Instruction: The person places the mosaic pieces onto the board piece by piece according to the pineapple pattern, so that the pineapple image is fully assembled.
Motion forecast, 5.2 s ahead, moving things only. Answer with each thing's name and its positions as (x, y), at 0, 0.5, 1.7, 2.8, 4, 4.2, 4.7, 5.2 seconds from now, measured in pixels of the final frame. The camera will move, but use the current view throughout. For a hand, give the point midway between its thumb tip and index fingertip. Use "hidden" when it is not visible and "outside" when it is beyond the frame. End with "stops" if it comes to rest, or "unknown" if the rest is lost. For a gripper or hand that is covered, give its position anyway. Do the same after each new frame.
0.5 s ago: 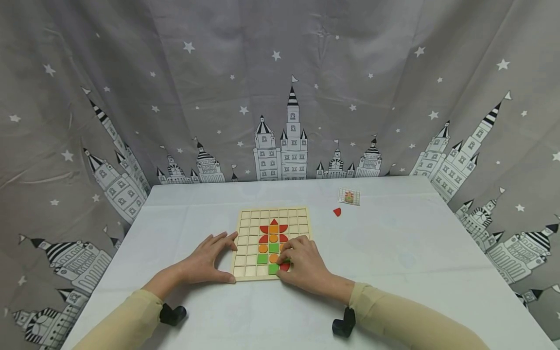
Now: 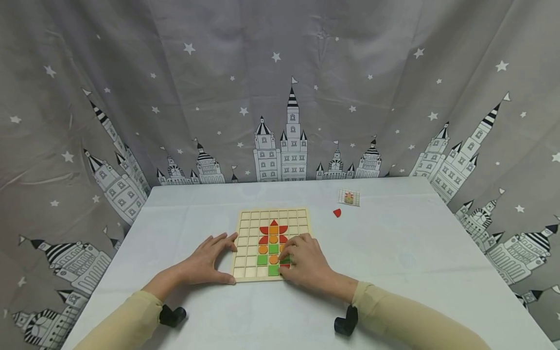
right hand: (271, 264) (309, 228) (330, 211) (322, 218) (327, 224) stops

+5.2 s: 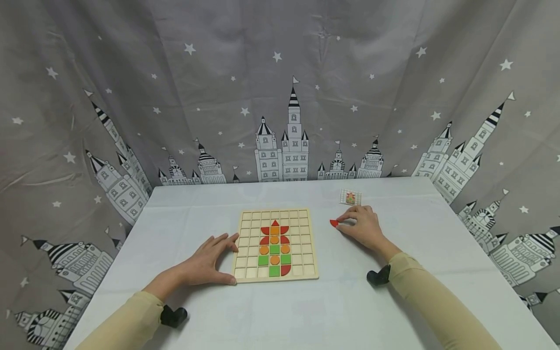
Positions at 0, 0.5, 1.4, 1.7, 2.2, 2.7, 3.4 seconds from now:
red quarter-circle mosaic piece: (334, 223) (327, 223) (264, 269) (264, 270) (263, 270) (263, 271) hidden
right hand: (327, 224) (320, 225) (257, 268) stops

